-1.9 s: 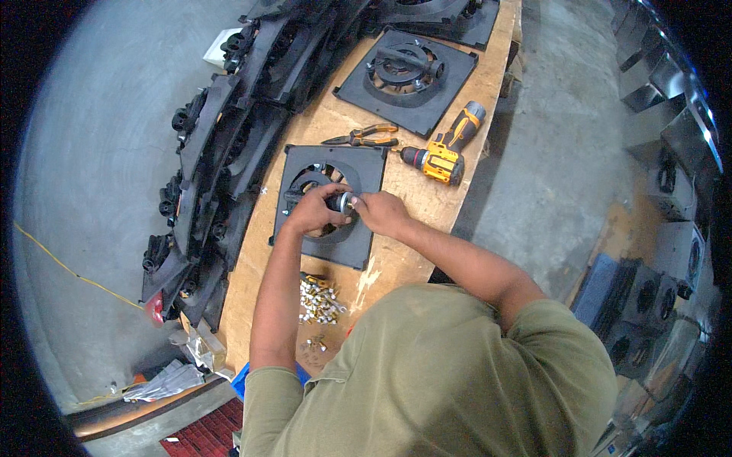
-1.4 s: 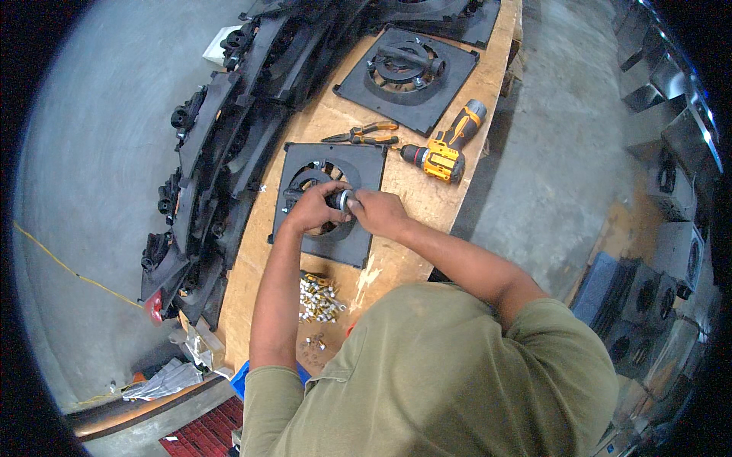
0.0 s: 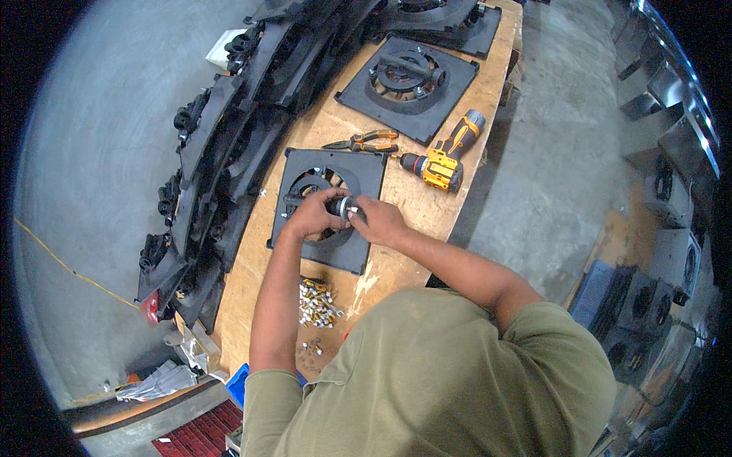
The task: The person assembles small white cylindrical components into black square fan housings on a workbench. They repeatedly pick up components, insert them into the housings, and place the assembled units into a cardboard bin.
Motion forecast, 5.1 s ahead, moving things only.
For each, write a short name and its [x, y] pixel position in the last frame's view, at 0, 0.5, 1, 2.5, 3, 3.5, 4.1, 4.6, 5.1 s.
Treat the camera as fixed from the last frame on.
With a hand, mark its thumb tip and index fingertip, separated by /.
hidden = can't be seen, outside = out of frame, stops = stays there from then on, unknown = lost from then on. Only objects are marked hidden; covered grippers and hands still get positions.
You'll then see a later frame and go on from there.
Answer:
black square fan housing: [327, 209] [327, 209] [327, 209] [327, 209] [327, 209] [327, 209] [327, 209] [327, 209] [321, 195]
round silver metal disc: [345, 208] [344, 207] [345, 208] hidden [343, 203] [343, 201] [342, 199] [341, 197] [349, 190]
small white-capped brass fitting: [353, 210] [350, 208] [352, 211] [351, 206] [349, 205] [351, 205] [348, 200] [348, 199] [358, 191]
right hand: [350, 208]/[358, 208] [351, 209]/[357, 207] [350, 208]/[357, 212] [350, 202]/[356, 215] [350, 203]/[356, 209] [348, 201]/[351, 208] [346, 199]/[353, 207] [347, 200]/[354, 203] [355, 180]/[362, 179]

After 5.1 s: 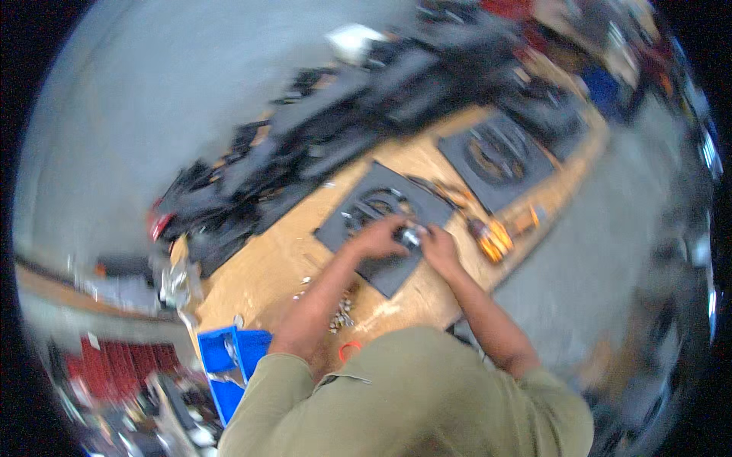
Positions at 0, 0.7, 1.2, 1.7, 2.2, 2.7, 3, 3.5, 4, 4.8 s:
black square fan housing: [383, 226] [386, 215] [421, 193] [602, 303] [567, 410] [573, 373] [560, 326] [532, 297] [486, 229] [437, 173]
round silver metal disc: [412, 235] hidden hidden hidden [538, 436] hidden hidden hidden hidden hidden
left hand: [402, 256]/[409, 221] [351, 339]/[333, 321] [344, 346]/[331, 327] [439, 312]/[437, 291] [496, 240]/[498, 226] [514, 215]/[520, 199] [542, 232]/[554, 211] [561, 224]/[554, 211] [558, 228]/[551, 215] [550, 221]/[544, 213]
right hand: [420, 229]/[424, 231] [390, 200]/[387, 185] [446, 184]/[443, 157] [612, 317]/[626, 300] [567, 410]/[573, 409] [567, 377]/[578, 377] [554, 337]/[564, 334] [526, 302]/[531, 293] [490, 233]/[487, 229] [439, 171]/[435, 167]

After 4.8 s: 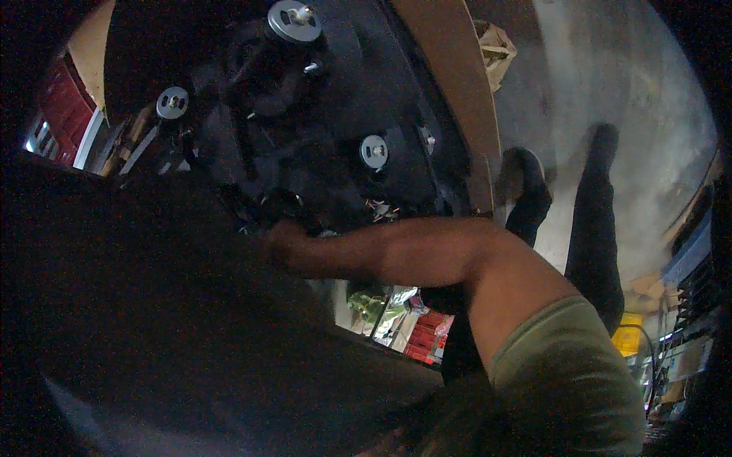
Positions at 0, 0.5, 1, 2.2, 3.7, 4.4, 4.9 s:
black square fan housing: [292, 206] [296, 191] [387, 227] [357, 165] hidden hidden hidden
black square fan housing: [276, 355] [276, 355] [276, 355] [276, 355] [276, 355] [264, 332] [270, 394]
round silver metal disc: hidden [326, 219] hidden [377, 181] hidden hidden hidden
left hand: [370, 430]/[357, 402] [371, 417]/[365, 397] [377, 399]/[379, 387] [348, 431]/[330, 408] outside [415, 383]/[409, 376] [419, 369]/[413, 365]
right hand: [287, 255]/[282, 252] [287, 245]/[280, 236] [386, 274]/[381, 264] [348, 218]/[342, 210] unknown

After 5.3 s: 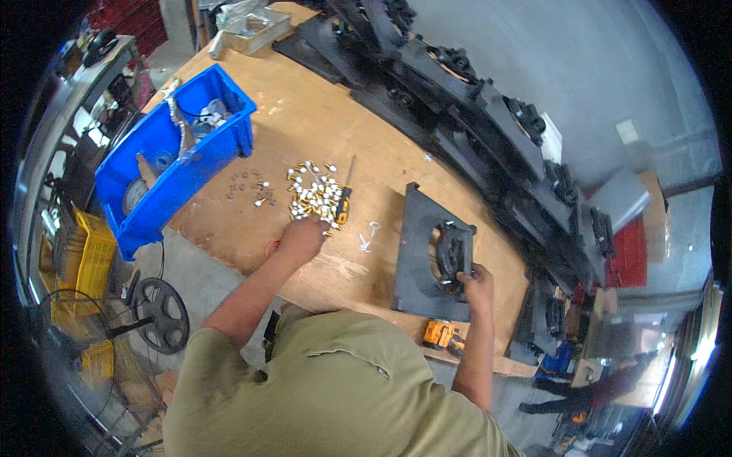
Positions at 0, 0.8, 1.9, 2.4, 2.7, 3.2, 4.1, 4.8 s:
black square fan housing: [437, 256] [406, 230] stops
round silver metal disc: hidden hidden hidden hidden [204, 108] [328, 174] [407, 256] [404, 256]
small white-capped brass fitting: hidden [392, 268] [389, 261] [425, 297] [440, 311] [413, 302] [399, 259] [403, 268]
left hand: [322, 238]/[321, 234] [386, 275]/[387, 256] [388, 259]/[390, 252] [203, 123]/[199, 125] [193, 120]/[188, 118] [330, 184]/[334, 168] [396, 260]/[419, 258] [394, 259]/[418, 258]
right hand: [459, 276]/[465, 269] [392, 265]/[388, 261] [383, 271]/[392, 255] [424, 300]/[428, 292] [438, 314]/[442, 307] [411, 303]/[412, 297] [396, 262]/[398, 262] [398, 267]/[404, 265]

